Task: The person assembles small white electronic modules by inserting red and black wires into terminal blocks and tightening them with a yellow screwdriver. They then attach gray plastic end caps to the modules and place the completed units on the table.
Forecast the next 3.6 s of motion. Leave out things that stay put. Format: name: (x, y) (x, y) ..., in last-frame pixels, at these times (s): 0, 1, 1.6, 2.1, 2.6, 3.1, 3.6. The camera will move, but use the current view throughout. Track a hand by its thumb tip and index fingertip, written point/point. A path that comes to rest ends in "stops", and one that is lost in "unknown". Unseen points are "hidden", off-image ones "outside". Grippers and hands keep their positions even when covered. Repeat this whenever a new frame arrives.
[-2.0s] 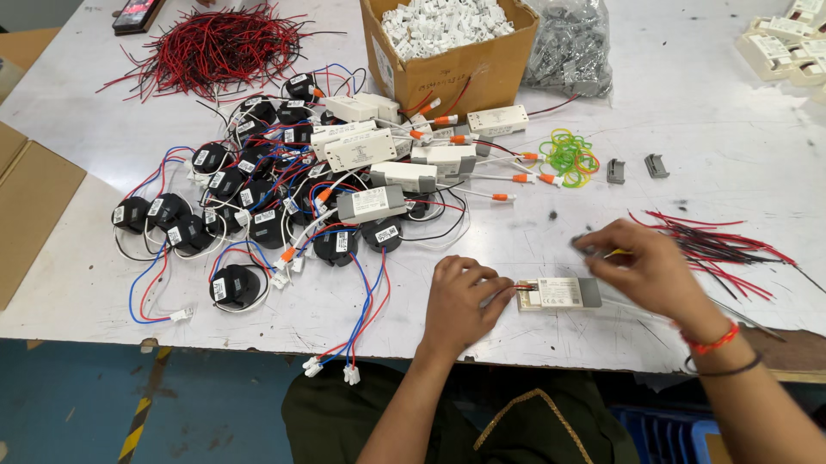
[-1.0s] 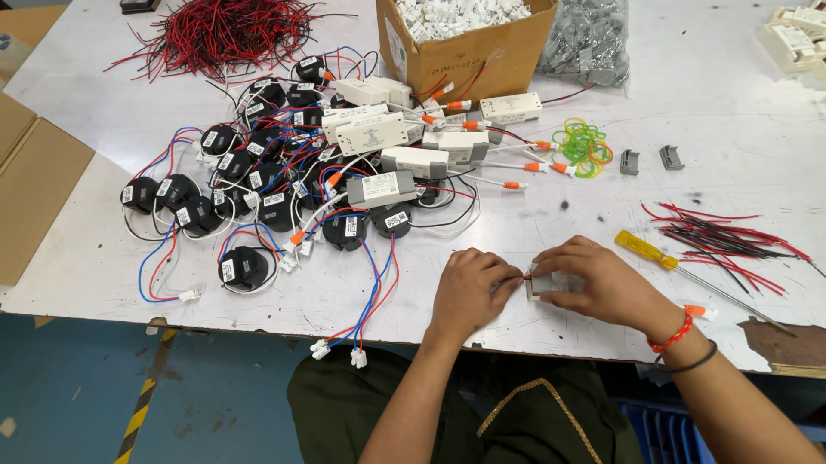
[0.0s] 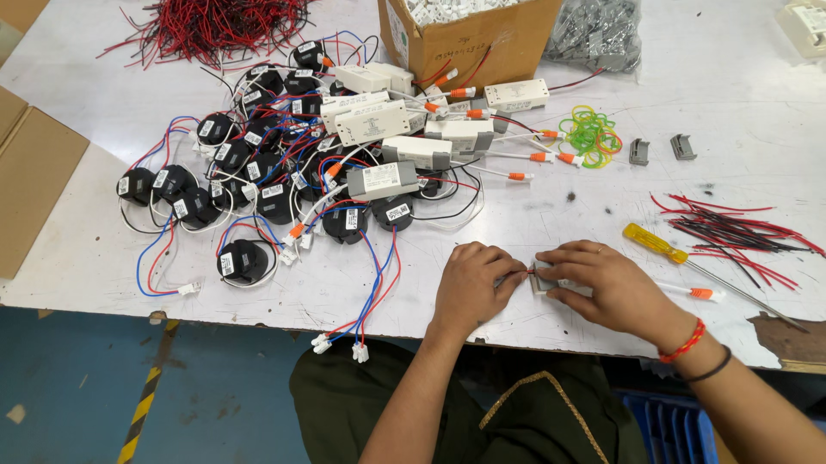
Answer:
white electronic module: (568, 280) (581, 273) (563, 287) (556, 295) (530, 291) (402, 168) (394, 149)
gray plastic end cap: (543, 277) hidden (537, 283) (535, 296) (510, 296) (441, 226) (372, 155)
left hand: (525, 276)/(520, 270) (522, 280)/(522, 272) (535, 297)/(529, 262) (532, 309)/(527, 281) (513, 315)/(509, 278) (390, 187)/(371, 160) (451, 231)/(449, 216)
right hand: (551, 301)/(539, 274) (548, 189)/(503, 186) (550, 305)/(568, 272) (544, 308)/(551, 278) (531, 309)/(540, 281) (554, 289)/(567, 271) (533, 299)/(542, 289)

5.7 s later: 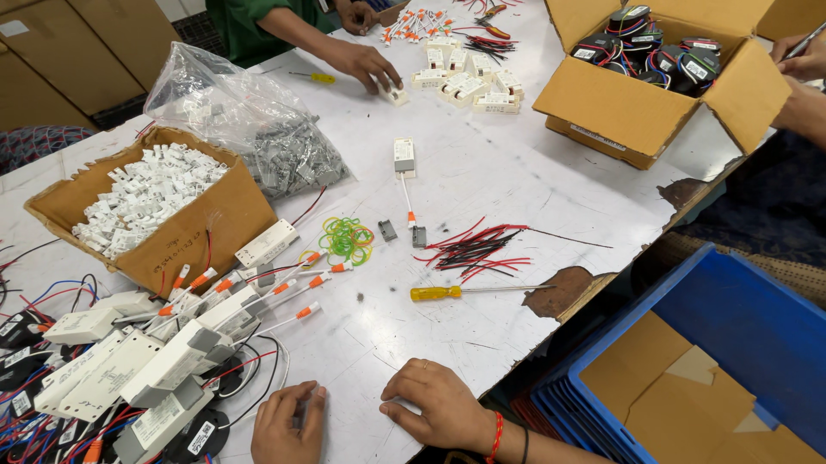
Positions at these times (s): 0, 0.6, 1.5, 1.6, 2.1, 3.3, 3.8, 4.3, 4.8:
white electronic module: (404, 155) (404, 155) (404, 155) (404, 155) (404, 155) (387, 218) (391, 354) (407, 363) (426, 357)
left hand: (323, 394)/(313, 388) (324, 393)/(314, 388) (323, 393)/(314, 387) (323, 393)/(314, 387) (326, 384)/(317, 382) (332, 367)/(321, 363) (366, 392)/(345, 359) (401, 396)/(371, 362) (421, 392)/(393, 365)
right hand: (383, 412)/(390, 402) (383, 413)/(389, 404) (383, 412)/(389, 402) (383, 412)/(388, 403) (390, 404)/(392, 395) (408, 210)/(412, 213) (476, 331)/(469, 321) (485, 257)/(478, 248) (486, 253)/(485, 246)

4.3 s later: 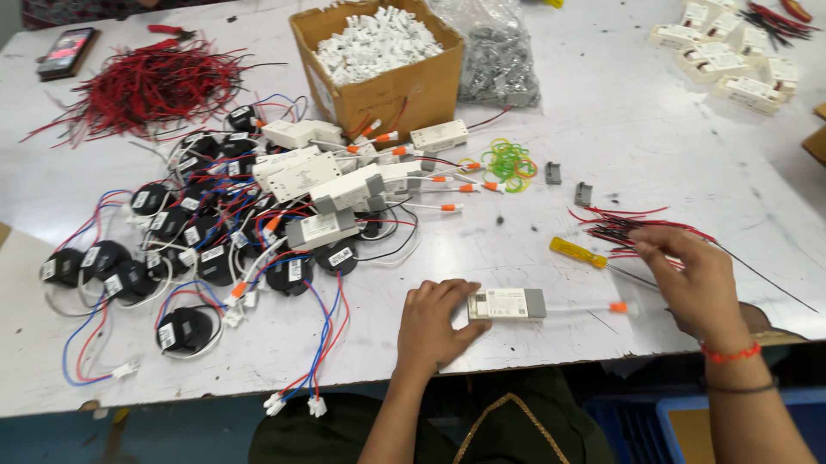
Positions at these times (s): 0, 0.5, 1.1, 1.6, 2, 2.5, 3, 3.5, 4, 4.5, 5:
white electronic module: (507, 304) (528, 309) stops
yellow screwdriver: (614, 267) (614, 267) (614, 267) (614, 267) (614, 267) (614, 267) (614, 267) (605, 265) (590, 265) (556, 267) (543, 268)
short black wire: hidden hidden hidden hidden hidden hidden (428, 298) (446, 308) (451, 302) (445, 300) (445, 297)
short red wire: hidden hidden hidden hidden hidden hidden (441, 304) (396, 319) stops
left hand: (488, 327)/(474, 285) (508, 334)/(493, 298) (504, 333)/(489, 298) (504, 331)/(488, 298) (500, 313)/(484, 286) (462, 303)/(464, 292) (444, 300)/(446, 293) (475, 304)/(474, 299) (483, 303)/(482, 303) stops
right hand: (642, 250)/(638, 238) (634, 250)/(635, 243) (649, 250)/(647, 243) (637, 244)/(638, 241) (636, 236)/(635, 229) (495, 326)/(492, 309) (635, 313)/(627, 291) (572, 260)/(575, 239) (651, 245)/(679, 209) (618, 257)/(647, 219) (602, 261)/(628, 229)

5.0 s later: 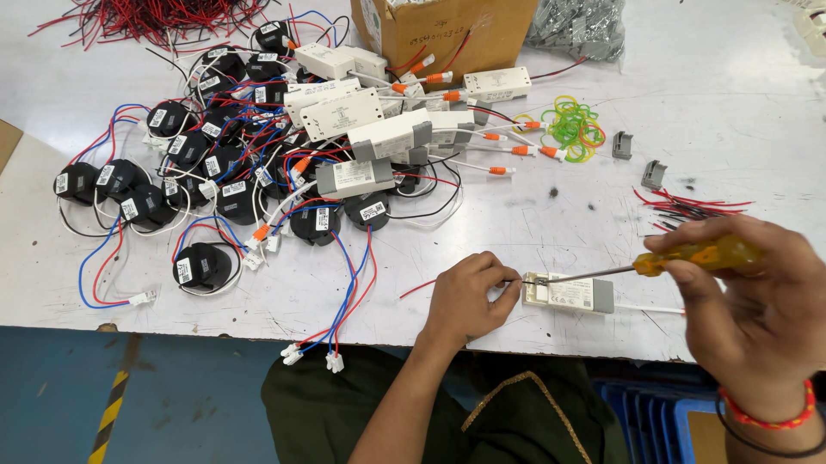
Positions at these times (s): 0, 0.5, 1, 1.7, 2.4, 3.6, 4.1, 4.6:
yellow screwdriver: (639, 267) (634, 268) (621, 270) (616, 262) (657, 276) (639, 269) (615, 270) (611, 265)
short red wire: (422, 285) (422, 285) (422, 285) (418, 291) (479, 210) (512, 280) stops
left hand: (517, 283)/(514, 283) (519, 285)/(517, 283) (518, 288)/(516, 288) (501, 279)/(503, 275) (479, 219)/(480, 212) (517, 284)/(513, 286) stops
right hand: (680, 258)/(730, 227) (673, 265)/(727, 228) (652, 272)/(702, 230) (652, 262)/(688, 217) (692, 273)/(740, 238) (676, 268)/(735, 231) (640, 273)/(687, 228) (631, 269)/(676, 221)

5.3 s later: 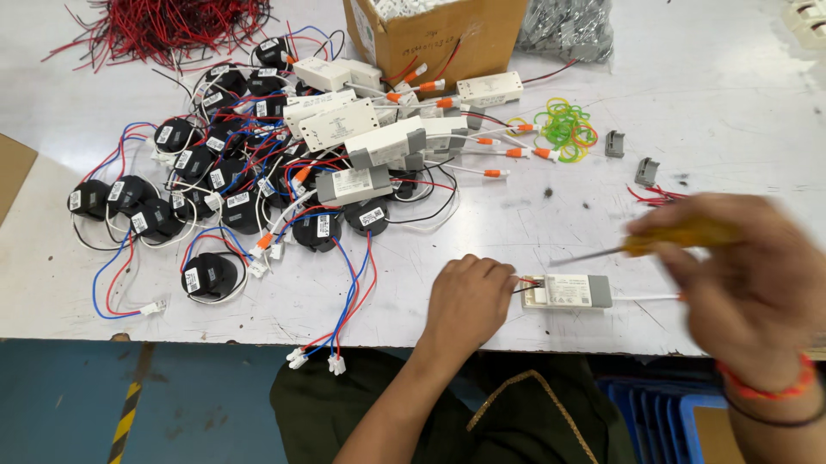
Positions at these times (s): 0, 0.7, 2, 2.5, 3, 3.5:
white electronic module: (567, 291) (553, 286) (560, 325) (564, 298) (551, 316) (559, 322)
yellow screwdriver: (632, 246) (704, 314) (605, 339) (635, 344) hidden hidden
short black wire: (519, 290) (492, 296) (461, 308) (464, 293) (454, 301) (453, 311)
short red wire: (519, 278) (480, 278) (450, 304) (456, 273) (444, 292) (445, 306)
left hand: (515, 278)/(510, 271) (541, 304)/(530, 271) (564, 339)/(561, 312) (563, 332)/(567, 288) (554, 329)/(548, 298) (561, 333)/(548, 305)
right hand: (671, 250)/(697, 211) (689, 218)/(665, 230) (566, 337)/(569, 308) (564, 313)/(567, 281) (559, 325)/(561, 294) (559, 334)/(560, 305)

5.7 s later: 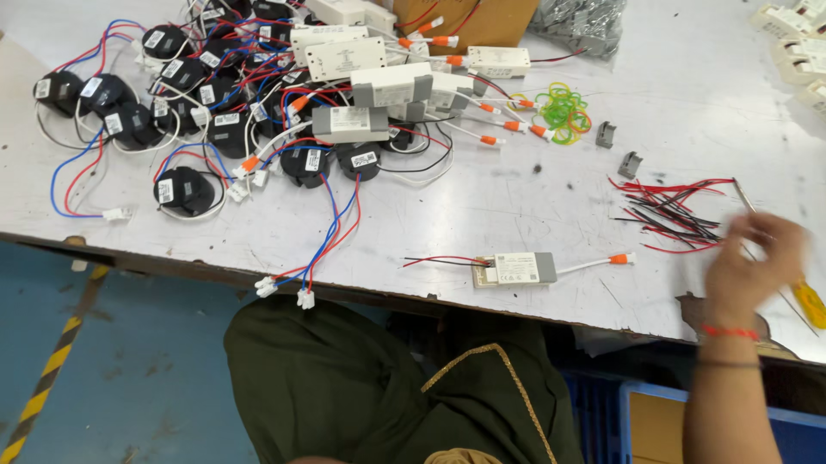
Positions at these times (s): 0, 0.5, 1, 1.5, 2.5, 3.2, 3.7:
white electronic module: (515, 269) (515, 269) (515, 269) (528, 267) (527, 256) (531, 261) (537, 260)
short black wire: (448, 262) (448, 262) (472, 275) (479, 269) (486, 258) stops
short red wire: (448, 258) (448, 258) (473, 269) (479, 263) (486, 254) stops
gray plastic end cap: (605, 134) (611, 140) (571, 241) (557, 241) (507, 248) (510, 260) (513, 260)
left hand: outside (446, 289)/(444, 275) (475, 283)/(470, 279) (499, 288)/(488, 275) (486, 265)/(486, 259) stops
right hand: (734, 219)/(741, 217) (599, 153)/(603, 132) (568, 267)/(568, 229) (578, 251)/(559, 239) (512, 270)/(508, 249) (518, 282)/(507, 261) (649, 206)/(613, 145)

